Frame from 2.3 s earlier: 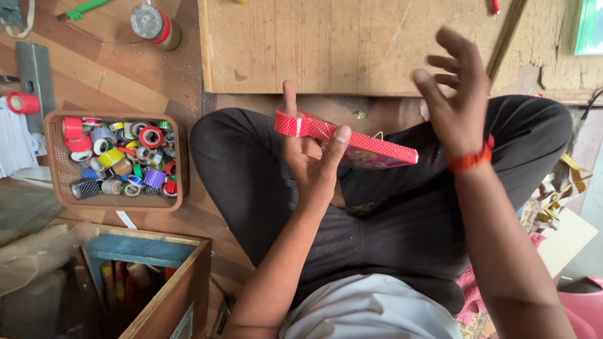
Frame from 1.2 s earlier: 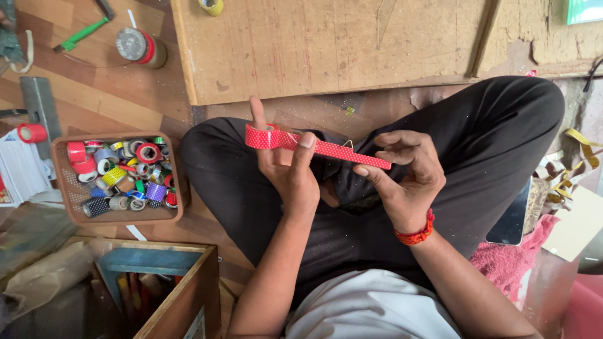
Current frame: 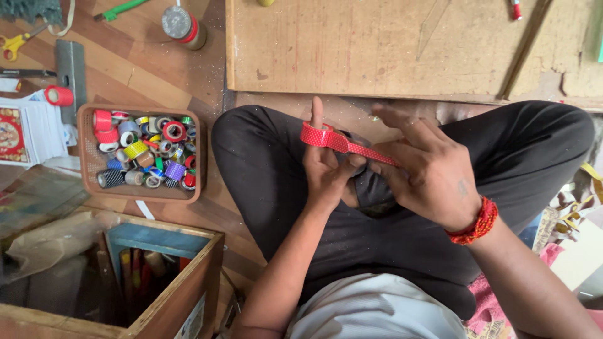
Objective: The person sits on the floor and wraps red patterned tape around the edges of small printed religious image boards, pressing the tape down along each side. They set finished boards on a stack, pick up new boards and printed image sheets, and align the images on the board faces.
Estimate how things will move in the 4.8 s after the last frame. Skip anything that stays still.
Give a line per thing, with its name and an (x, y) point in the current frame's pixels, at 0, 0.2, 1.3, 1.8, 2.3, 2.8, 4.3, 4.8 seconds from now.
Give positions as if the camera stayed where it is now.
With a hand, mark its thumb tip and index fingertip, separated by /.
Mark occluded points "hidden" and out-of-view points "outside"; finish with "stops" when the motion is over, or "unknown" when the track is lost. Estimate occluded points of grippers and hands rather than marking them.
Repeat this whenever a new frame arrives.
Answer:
red polka-dot tape roll: (318, 135) (319, 136) (342, 188) (320, 221) (323, 241) (362, 160) (300, 78) (310, 81)
small board with colorful religious print: (369, 156) (381, 155) (375, 168) (379, 187) (379, 195) (352, 151) (370, 131) (375, 134)
left hand: (361, 159)/(313, 103) (370, 156)/(318, 101) (391, 196)/(360, 147) (387, 242)/(325, 171) (393, 268)/(332, 205) (385, 175)/(393, 122) (336, 87)/(302, 48) (341, 86)/(306, 48)
right hand: (377, 166)/(371, 147) (387, 162)/(406, 136) (406, 199)/(423, 171) (421, 214)/(445, 207) (424, 236)/(440, 222) (396, 179)/(405, 161) (426, 136)/(419, 121) (432, 138)/(423, 114)

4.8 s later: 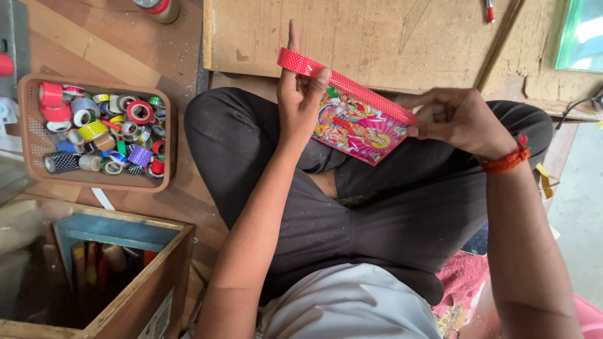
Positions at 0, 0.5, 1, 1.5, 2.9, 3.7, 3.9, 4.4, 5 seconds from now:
red polka-dot tape roll: (295, 62) (293, 57) (278, 78) (277, 84) (287, 101) (339, 28) (317, 27) (317, 40) (324, 63)
small board with colorful religious print: (358, 122) (353, 119) (350, 127) (347, 125) (355, 139) (363, 118) (362, 116) (364, 121) (372, 127)
left hand: (327, 69)/(292, 26) (308, 61)/(294, 24) (324, 86)/(274, 46) (316, 86)/(278, 47) (329, 120)/(282, 71) (369, 44)/outside (356, 50)/outside (362, 68)/(326, 7) (361, 73)/(351, 50)
right hand: (412, 129)/(405, 105) (319, 73)/(332, 65) (346, 96)/(358, 103) (357, 137)/(355, 95) (401, 152)/(398, 129) (381, 132)/(386, 115) (383, 129)/(387, 111) (385, 132)/(389, 113) (428, 119)/(419, 112)

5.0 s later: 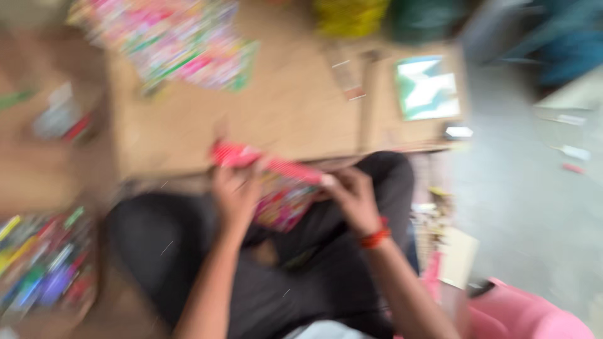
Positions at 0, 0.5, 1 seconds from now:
left hand: (262, 156)/(250, 141) (266, 162)/(232, 123) (251, 161)/(237, 140)
right hand: (327, 179)/(321, 174) (315, 187)/(310, 172) (286, 184)/(273, 151)

